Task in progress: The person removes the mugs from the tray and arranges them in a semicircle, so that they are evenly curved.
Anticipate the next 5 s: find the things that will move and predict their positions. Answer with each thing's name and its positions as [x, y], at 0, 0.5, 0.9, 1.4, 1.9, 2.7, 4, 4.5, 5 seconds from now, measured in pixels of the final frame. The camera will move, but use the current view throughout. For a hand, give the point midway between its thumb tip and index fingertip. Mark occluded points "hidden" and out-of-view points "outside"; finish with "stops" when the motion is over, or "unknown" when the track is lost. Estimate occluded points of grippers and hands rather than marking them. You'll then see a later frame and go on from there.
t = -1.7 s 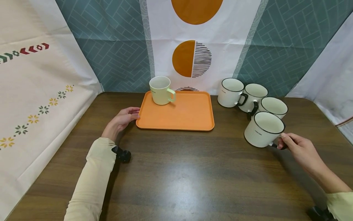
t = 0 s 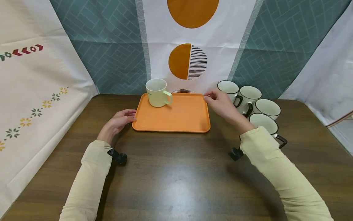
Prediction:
light green mug: [157, 93] [157, 93] [157, 93] [157, 93] [157, 93] [160, 96] [177, 90] [189, 97] [207, 115]
right hand: [203, 97] [186, 97] [174, 96] [164, 96] [163, 95] [168, 97] [188, 95] [201, 103] [222, 123]

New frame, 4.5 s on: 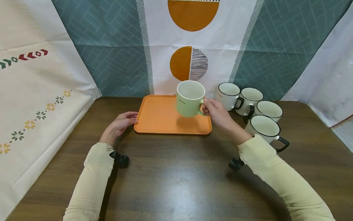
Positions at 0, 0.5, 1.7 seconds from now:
light green mug: [190, 99] [208, 117] [237, 138]
right hand: [202, 105] [222, 124] [254, 149]

